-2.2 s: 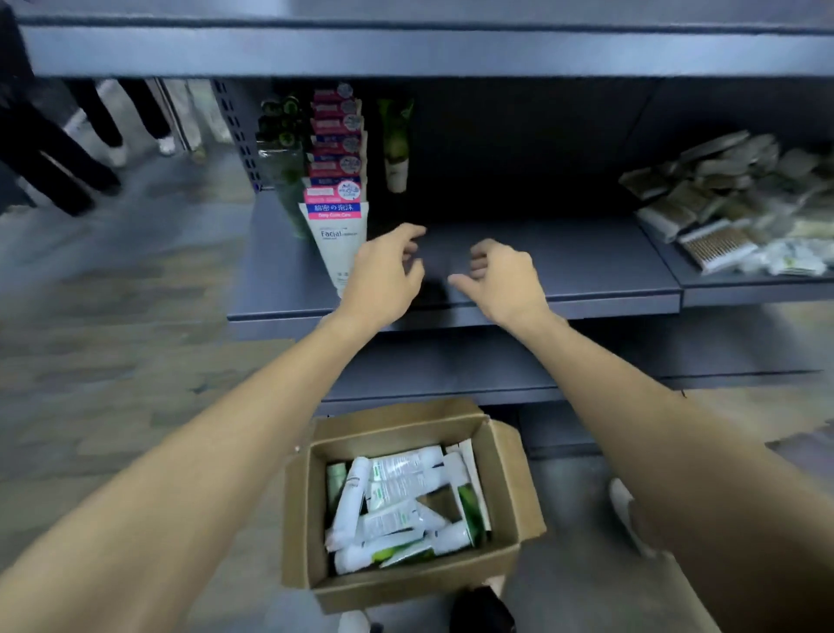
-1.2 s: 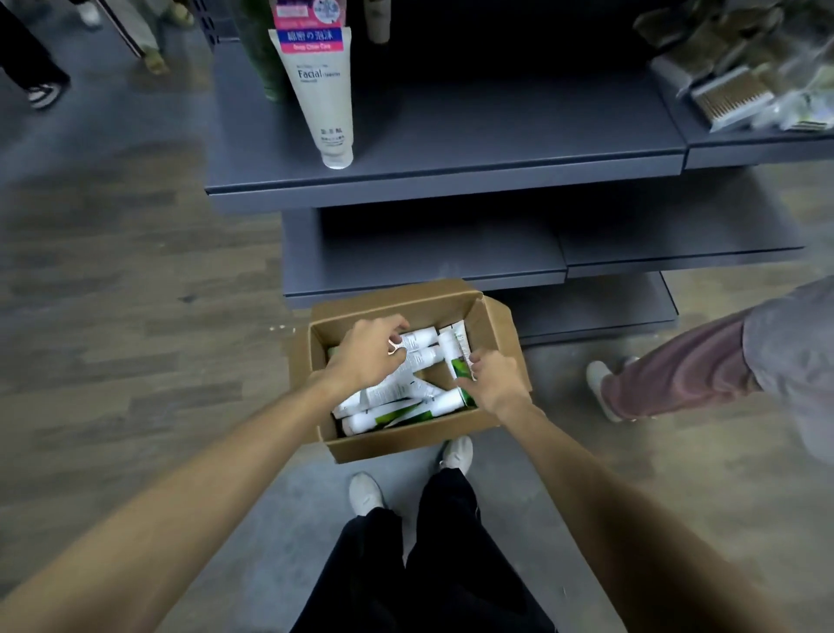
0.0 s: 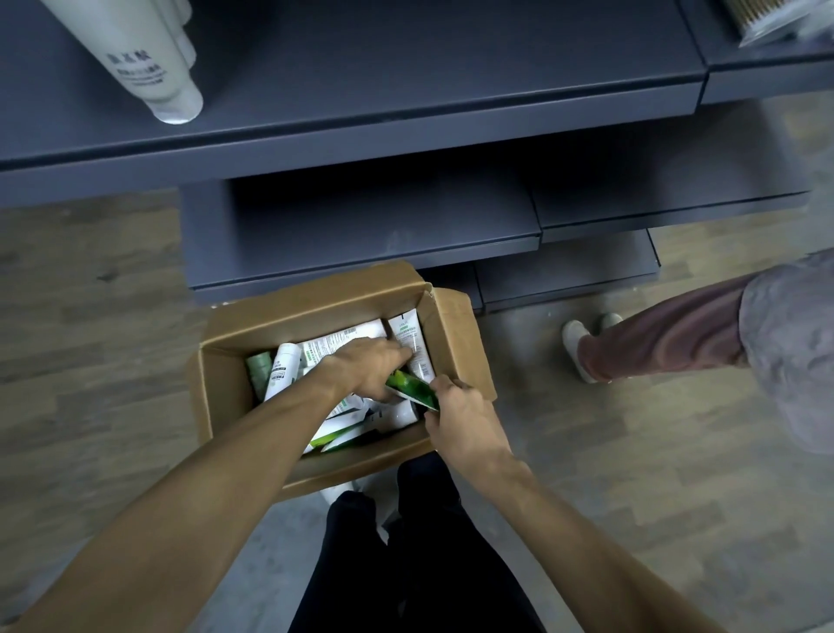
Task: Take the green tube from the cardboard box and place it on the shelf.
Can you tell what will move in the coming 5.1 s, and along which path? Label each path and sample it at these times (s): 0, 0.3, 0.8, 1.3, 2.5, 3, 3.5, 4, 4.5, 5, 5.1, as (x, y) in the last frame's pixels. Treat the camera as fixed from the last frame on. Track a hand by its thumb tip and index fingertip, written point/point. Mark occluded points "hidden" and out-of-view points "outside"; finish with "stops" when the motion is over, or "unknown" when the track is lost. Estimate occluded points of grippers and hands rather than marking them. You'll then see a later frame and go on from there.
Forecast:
green tube with white cap: (410, 388) (410, 397) (391, 371) (360, 360) (248, 102) outside outside outside outside outside outside
left hand: (397, 395)/(399, 368) (405, 394)/(398, 384) (386, 381)/(385, 370) (352, 355)/(354, 341) (216, 104)/(190, 65) outside outside outside outside outside outside
right hand: (428, 407)/(432, 387) (427, 410)/(429, 391) (411, 406)/(422, 373) (354, 419)/(372, 384) (262, 206)/(299, 167) (346, 66)/(369, 41) (319, 48)/(343, 35) outside outside outside outside

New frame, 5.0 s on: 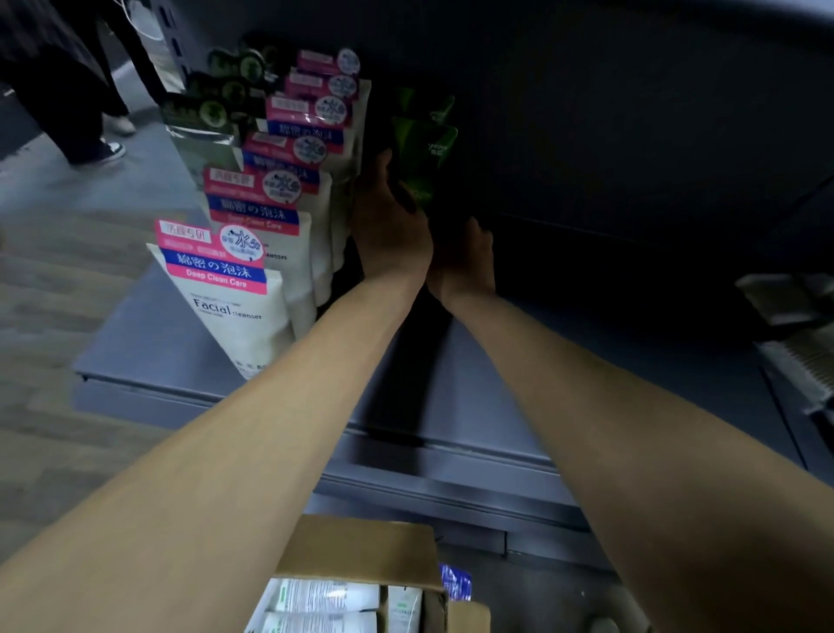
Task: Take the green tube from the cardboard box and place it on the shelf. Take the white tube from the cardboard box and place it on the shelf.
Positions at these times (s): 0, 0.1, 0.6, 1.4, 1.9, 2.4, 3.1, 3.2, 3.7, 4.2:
left hand: (395, 190)/(382, 152) (396, 188)/(383, 148) (398, 182)/(381, 140) (423, 224)/(417, 212) (449, 309)/(436, 274) (299, 539)/(309, 456) outside/(269, 607) outside/(274, 614) outside outside
right hand: (428, 227)/(428, 231) (430, 225)/(430, 228) (426, 215)/(433, 200) (435, 285)/(459, 272) (453, 387)/(485, 356) (351, 597)/(404, 544) outside outside outside outside

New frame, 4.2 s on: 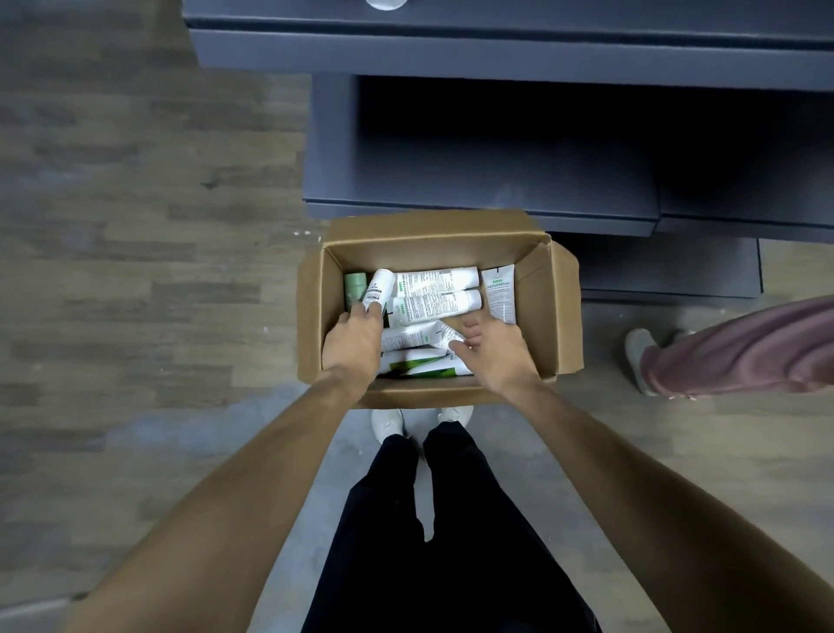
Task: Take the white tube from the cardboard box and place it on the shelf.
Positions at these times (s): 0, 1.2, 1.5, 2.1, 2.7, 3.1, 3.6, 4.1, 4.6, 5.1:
green tube with white cap: (374, 298) (443, 226) (487, 163) outside outside outside outside outside outside outside
left hand: (361, 344)/(370, 307) (438, 200)/(453, 198) (486, 116)/(490, 46) outside outside outside outside outside outside outside
right hand: (452, 343)/(464, 326) (435, 268)/(458, 246) (459, 218)/(480, 196) outside outside outside outside outside outside outside

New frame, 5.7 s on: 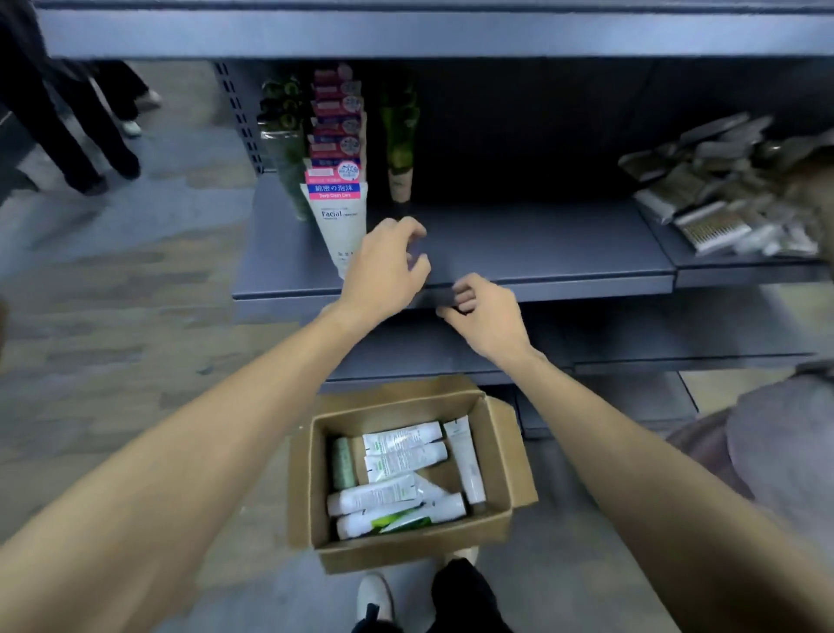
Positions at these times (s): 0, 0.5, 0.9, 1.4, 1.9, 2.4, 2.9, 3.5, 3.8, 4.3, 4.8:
white tube with green label: (374, 495) (374, 495) (374, 495) (399, 489) (397, 437) (402, 423) (401, 426) (363, 332) (361, 290) (407, 276) (397, 283)
left hand: (423, 254)/(422, 232) (384, 421)/(391, 403) (379, 479)/(383, 465) (398, 477)/(402, 475) (402, 416)/(395, 411) (406, 424)/(403, 377) (392, 416)/(388, 403) (353, 320)/(346, 304) (349, 273)/(341, 255) (400, 261)/(395, 242) (389, 267)/(386, 250)
right hand: (437, 310)/(455, 294) (434, 467)/(449, 449) (419, 499)/(429, 482) (434, 491)/(438, 474) (392, 477)/(413, 463) (395, 466)/(408, 451) (395, 456)/(404, 417) (356, 362)/(369, 340) (353, 318)/(367, 300) (398, 304)/(411, 285) (388, 312)/(401, 285)

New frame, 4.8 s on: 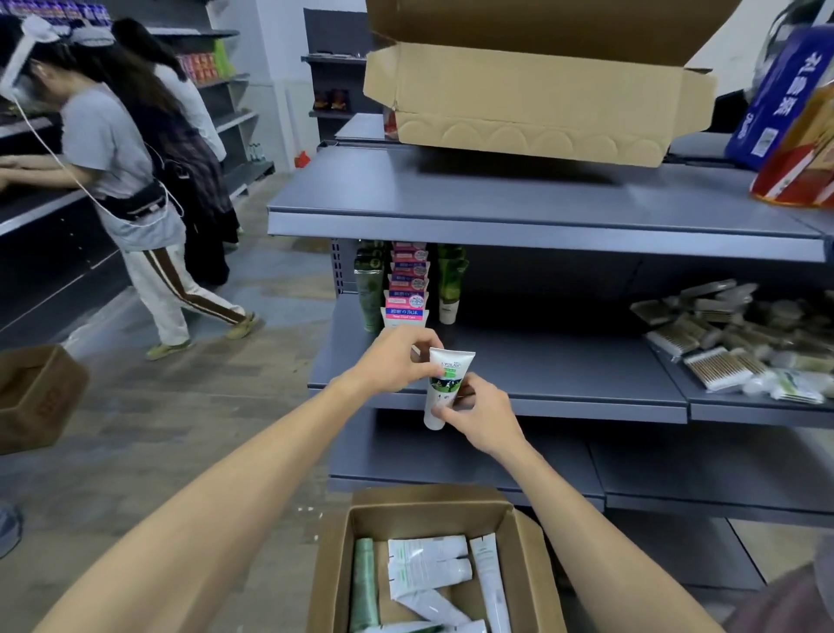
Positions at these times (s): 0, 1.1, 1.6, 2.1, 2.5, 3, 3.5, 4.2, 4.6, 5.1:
white tube with green label: (446, 385) (505, 360) (499, 316) (491, 287) (486, 268) (492, 258) (490, 253) (482, 274) stops
left hand: (442, 372)/(440, 360) (500, 350)/(503, 342) (495, 303)/(488, 296) (479, 291)/(477, 278) (487, 277)/(478, 251) (494, 270)/(486, 243) (493, 264)/(489, 243) (482, 289)/(489, 269) (486, 347)/(496, 327) (425, 466)/(439, 441)
right hand: (436, 408)/(447, 388) (495, 379)/(508, 378) (492, 337)/(502, 334) (485, 310)/(495, 304) (484, 296)/(487, 288) (487, 285)/(488, 281) (487, 281)/(488, 278) (491, 319)/(507, 304) (511, 367)/(528, 351) (464, 497)/(484, 478)

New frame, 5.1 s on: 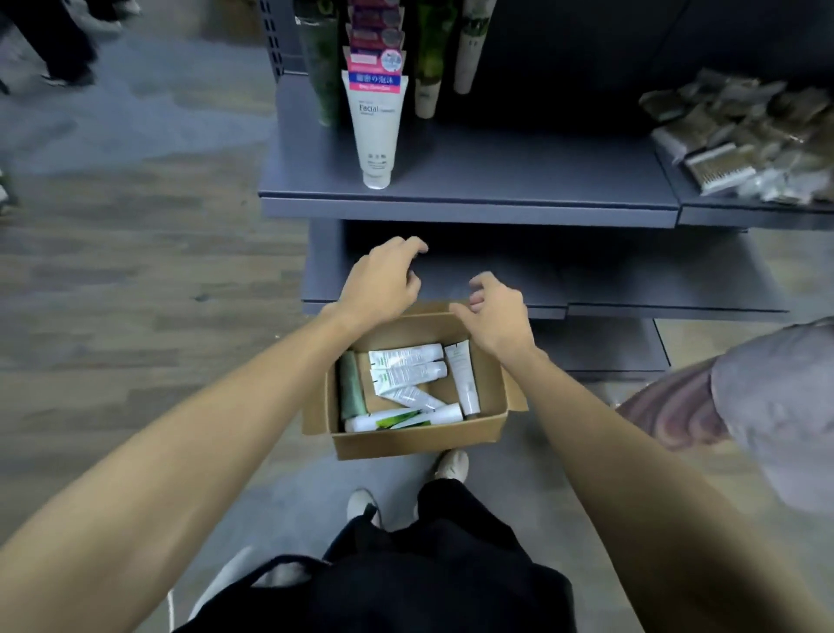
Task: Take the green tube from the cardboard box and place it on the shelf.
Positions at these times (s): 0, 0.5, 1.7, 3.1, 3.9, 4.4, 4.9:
green tube with white cap: (380, 420) (380, 420) (390, 408) (440, 271) (473, 153) (451, 115) (442, 72)
left hand: (410, 275)/(424, 249) (376, 369)/(384, 347) (377, 399)/(380, 383) (427, 272)/(424, 258) (478, 143)/(472, 133) (455, 101)/(446, 90) (441, 75)/(424, 50)
right hand: (450, 304)/(470, 287) (444, 382)/(458, 366) (400, 395)/(401, 391) (422, 302)/(431, 284) (467, 176)/(479, 173) (456, 144)/(462, 142) (453, 115)/(449, 116)

